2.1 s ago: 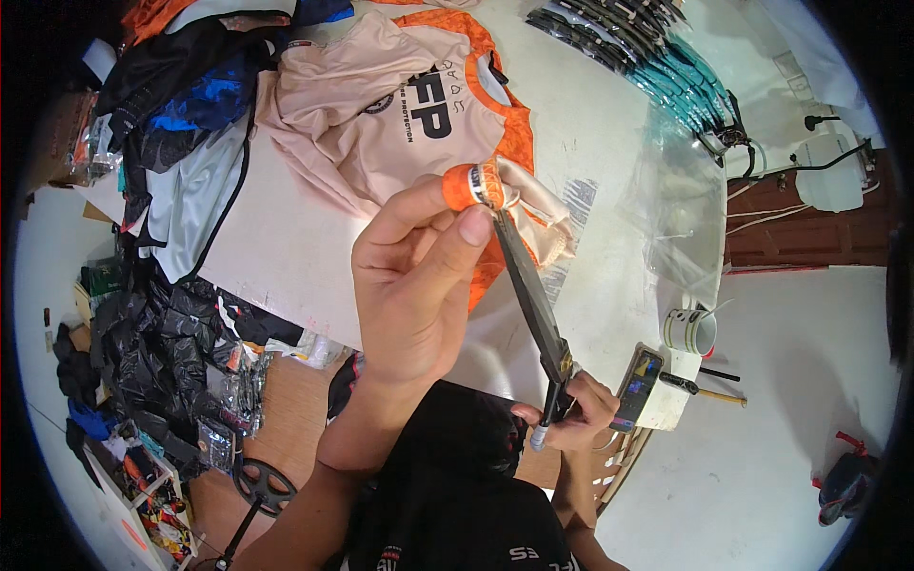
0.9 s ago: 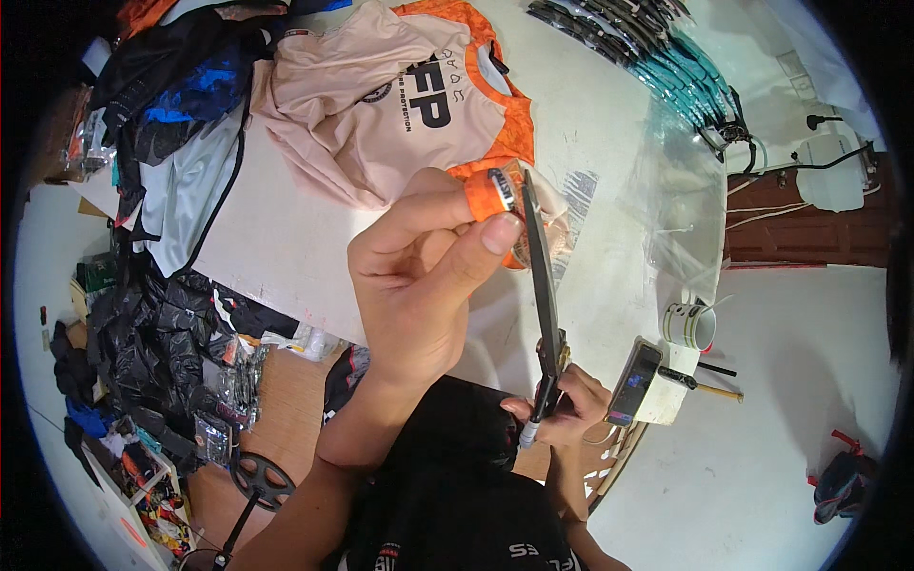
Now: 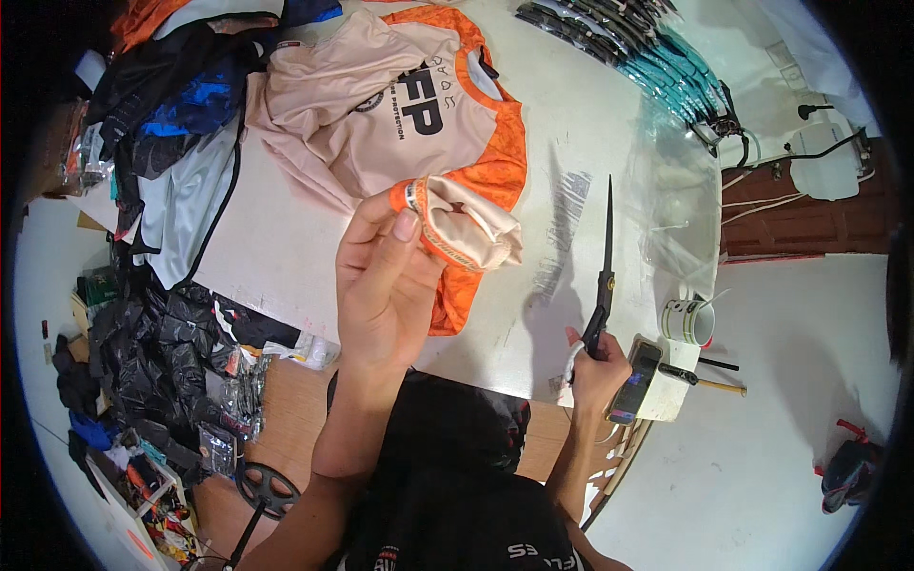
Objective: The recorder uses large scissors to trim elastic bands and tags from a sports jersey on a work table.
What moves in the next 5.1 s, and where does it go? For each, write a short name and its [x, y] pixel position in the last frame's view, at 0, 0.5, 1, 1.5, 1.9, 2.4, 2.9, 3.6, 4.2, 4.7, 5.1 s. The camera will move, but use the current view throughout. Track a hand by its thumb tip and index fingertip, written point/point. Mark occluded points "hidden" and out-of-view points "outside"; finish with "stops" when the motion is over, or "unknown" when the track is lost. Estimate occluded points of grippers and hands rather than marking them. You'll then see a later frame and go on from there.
large black tailor scissors: [606, 283] [590, 272] [618, 270] stops
peach and orange long-sleeve jersey: [404, 143] [415, 142] [435, 146] [448, 146] [449, 149] [435, 147] [449, 150] stops
left hand: [394, 225]/[411, 183] [416, 204]/[433, 174] [457, 242]/[479, 222] [427, 245]/[460, 222] [427, 251]/[467, 232] [440, 232]/[455, 214] [468, 244]/[446, 173] [505, 272]/[495, 190] [482, 269]/[481, 178] unknown
right hand: [573, 332]/[584, 339] [581, 321]/[595, 315] [531, 313]/[541, 283] [512, 319]/[520, 300] [514, 309]/[516, 294] [635, 268]/[637, 270] [560, 325]/[574, 310] [554, 315]/[572, 303] [548, 284]/[568, 267] [576, 305]/[586, 301] [554, 299]/[581, 276]

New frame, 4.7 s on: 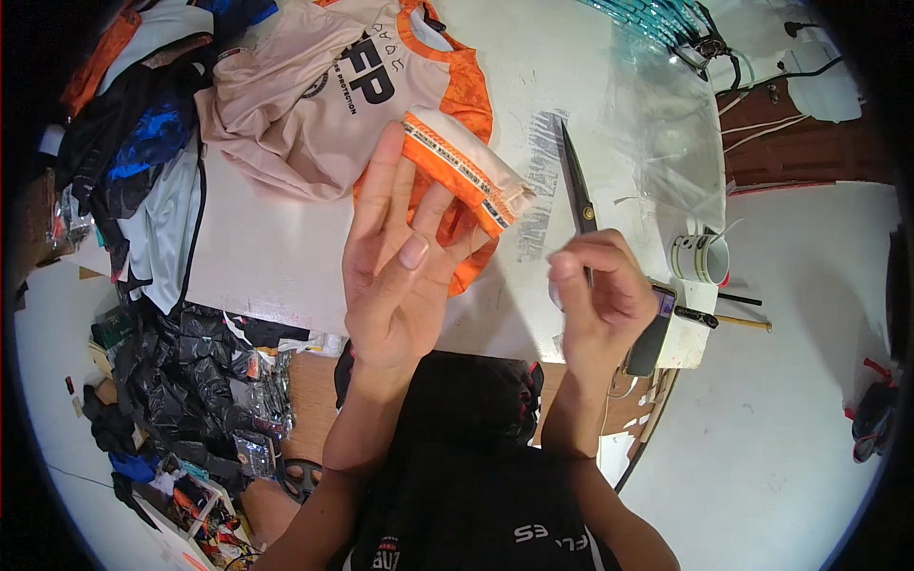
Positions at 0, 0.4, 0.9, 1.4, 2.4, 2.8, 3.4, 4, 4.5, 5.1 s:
large black tailor scissors: [584, 211] [584, 211] [584, 211] [584, 211] [584, 211] [584, 211] [584, 211] [586, 215] [553, 278] [515, 294]
peach and orange long-sleeve jersey: [362, 116] [362, 118] [378, 117] [377, 120] [366, 124] [360, 123] [361, 122] [354, 115] [343, 113] [337, 116]
right hand: [555, 257]/[565, 251] [526, 253]/[551, 223] [563, 250]/[581, 236] [548, 252]/[567, 238] [511, 274]/[529, 264] [506, 281]/[524, 271] [505, 273]/[518, 258] [580, 291]/[597, 268] [589, 389]/[551, 366] [574, 399]/[547, 376]

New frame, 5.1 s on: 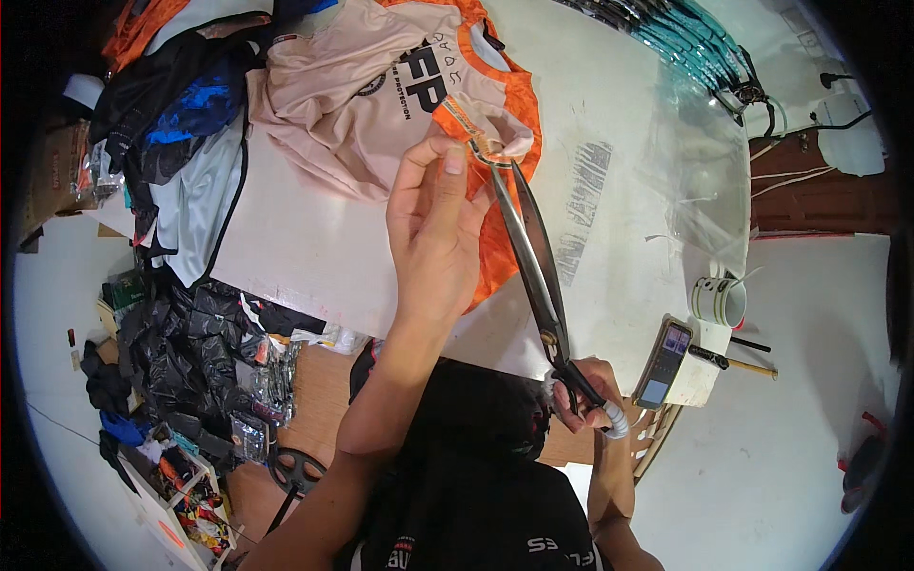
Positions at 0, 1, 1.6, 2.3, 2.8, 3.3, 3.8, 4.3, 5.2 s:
large black tailor scissors: [548, 317] [540, 317] [541, 319] [540, 319] [682, 221] [665, 189] [638, 185] [660, 189] [691, 184]
peach and orange long-sleeve jersey: [411, 121] [415, 127] [419, 126] [419, 126] [430, 123] [416, 119] [415, 120] [413, 113] [420, 102]
left hand: [452, 159]/[463, 146] [445, 173]/[454, 153] [452, 171]/[465, 144] [450, 176]/[466, 151] [517, 289]/[530, 278] [550, 351]/[559, 343] [563, 307]/[579, 269] [544, 304]/[547, 304] [561, 306]/[569, 296]
right hand: [593, 422]/[566, 398] [589, 425]/[559, 404] [575, 425]/[561, 409] [564, 425]/[557, 411] [567, 309]/[610, 293] [585, 292]/[608, 275] [586, 304]/[608, 289] [602, 303]/[609, 283] [609, 311]/[628, 288]

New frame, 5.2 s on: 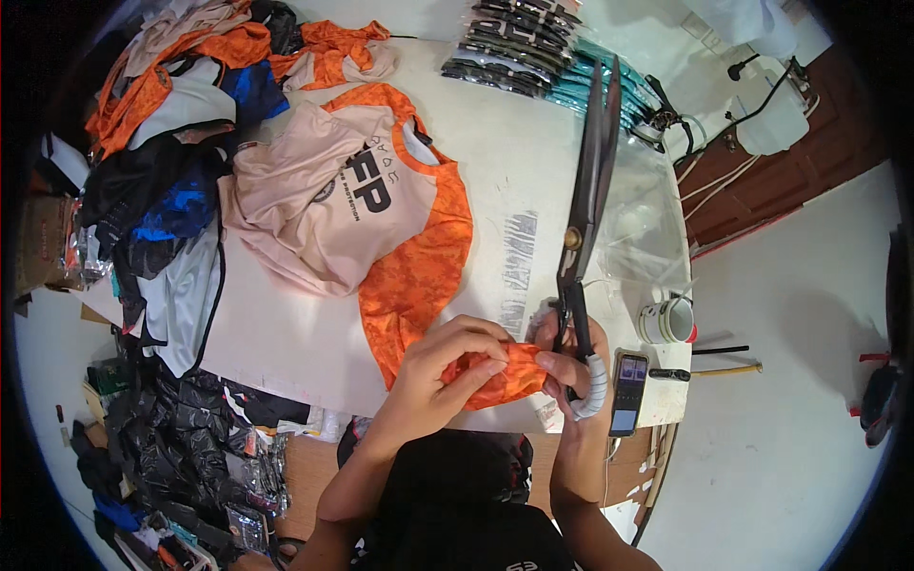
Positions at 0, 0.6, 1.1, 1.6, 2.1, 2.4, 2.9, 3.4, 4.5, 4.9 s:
large black tailor scissors: [578, 237] [553, 234] [559, 257] [537, 247] [557, 308] [498, 342] [485, 379] [479, 381] [559, 344] [478, 387]
peach and orange long-sleeve jersey: [356, 221] [353, 225] [355, 221] [358, 225] [347, 228] [330, 232] [312, 237] [329, 234] stops
left hand: [495, 365]/[498, 355] [464, 344]/[473, 343] [432, 332]/[440, 328] [443, 352]/[445, 340] [430, 308]/[416, 268] [406, 285]/[372, 219] [383, 310]/[353, 219] [382, 316]/[354, 222] [341, 302]/[335, 230] [353, 278]/[354, 241]
right hand: [533, 359]/[548, 337] [520, 337]/[537, 322] [496, 364]/[522, 347] [487, 350]/[513, 335] [539, 417]/[543, 393] [537, 456]/[511, 432] [528, 476]/[506, 450] [526, 475]/[506, 452] [572, 457]/[532, 432] [523, 485]/[500, 459]

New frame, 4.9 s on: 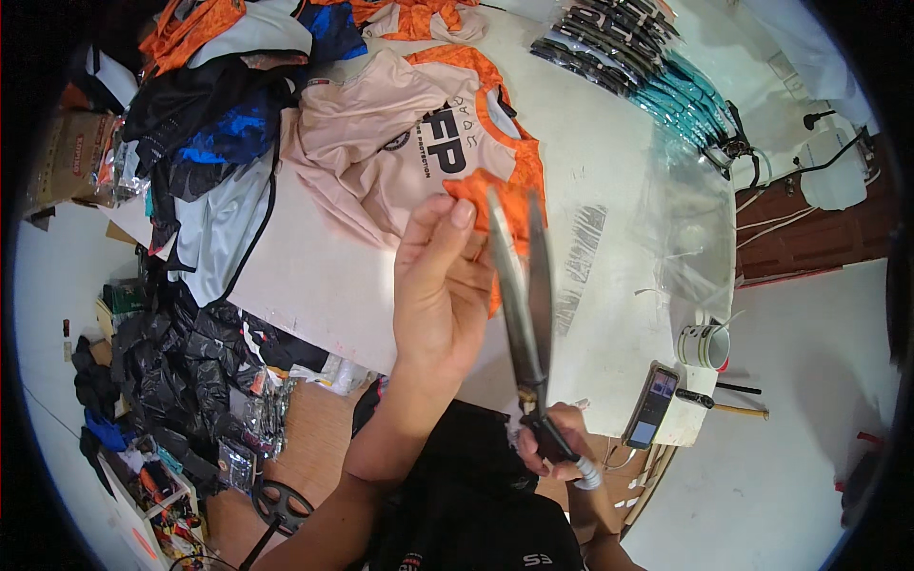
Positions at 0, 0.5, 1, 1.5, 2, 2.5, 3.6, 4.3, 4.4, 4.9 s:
large black tailor scissors: [530, 368] [529, 378] [530, 375] [529, 373] [529, 372] [552, 372] [556, 369] [538, 376] [541, 375] [535, 381]
left hand: [446, 229]/[454, 190] [447, 222]/[440, 188] [465, 211]/[445, 198] [446, 223]/[443, 191] [451, 229]/[446, 184] [451, 229]/[441, 191] [459, 224]/[468, 207] [461, 231]/[476, 224] stops
right hand: [554, 477]/[533, 445] [564, 481]/[534, 456] [561, 478]/[535, 458] [554, 478]/[532, 455] [537, 479]/[537, 456] [551, 471]/[545, 457] [566, 474]/[553, 452] [556, 474]/[544, 455] stops

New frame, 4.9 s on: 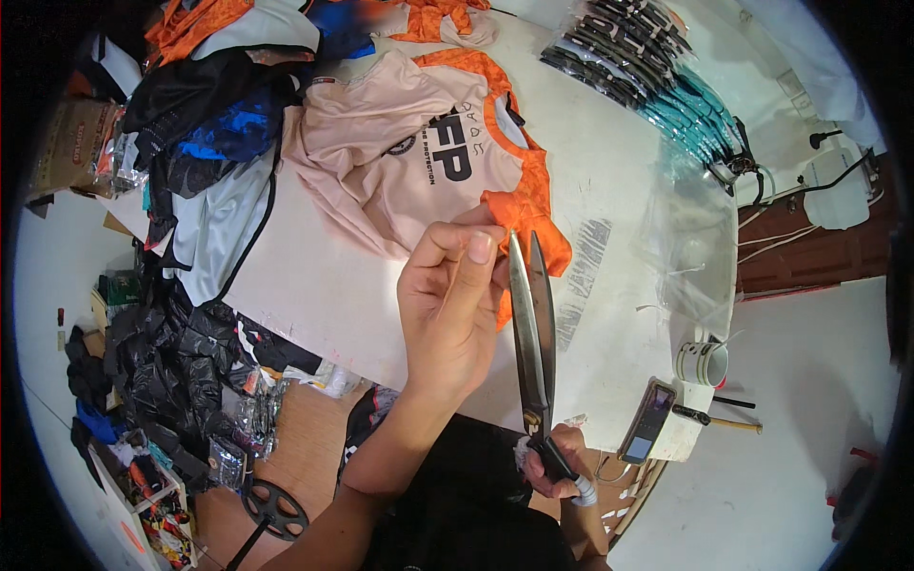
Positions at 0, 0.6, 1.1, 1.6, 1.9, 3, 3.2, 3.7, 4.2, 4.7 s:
large black tailor scissors: [537, 397] [530, 389] [564, 374] [589, 323] [610, 313] [613, 304] [592, 297] [604, 299] [623, 306] [620, 315]
peach and orange long-sleeve jersey: [434, 187] [434, 186] [437, 183] [438, 185] [442, 185] [438, 187] [440, 189] [452, 188] [463, 193] [465, 195]
left hand: [473, 245]/[489, 241] [459, 237]/[486, 238] [466, 227]/[482, 233] [499, 321]/[499, 314] [561, 367]/[562, 361] [536, 356]/[527, 354] [530, 350]/[520, 352] [501, 383]/[490, 361] [512, 387]/[512, 372] [505, 357]/[486, 379]
right hand: [553, 496]/[543, 475] [542, 487]/[539, 471] [555, 477]/[549, 458] [558, 387]/[571, 397] [567, 371]/[578, 374] [576, 359]/[585, 355] [557, 366]/[565, 359] [557, 381]/[572, 375] [566, 405]/[585, 390] [560, 411]/[580, 399]

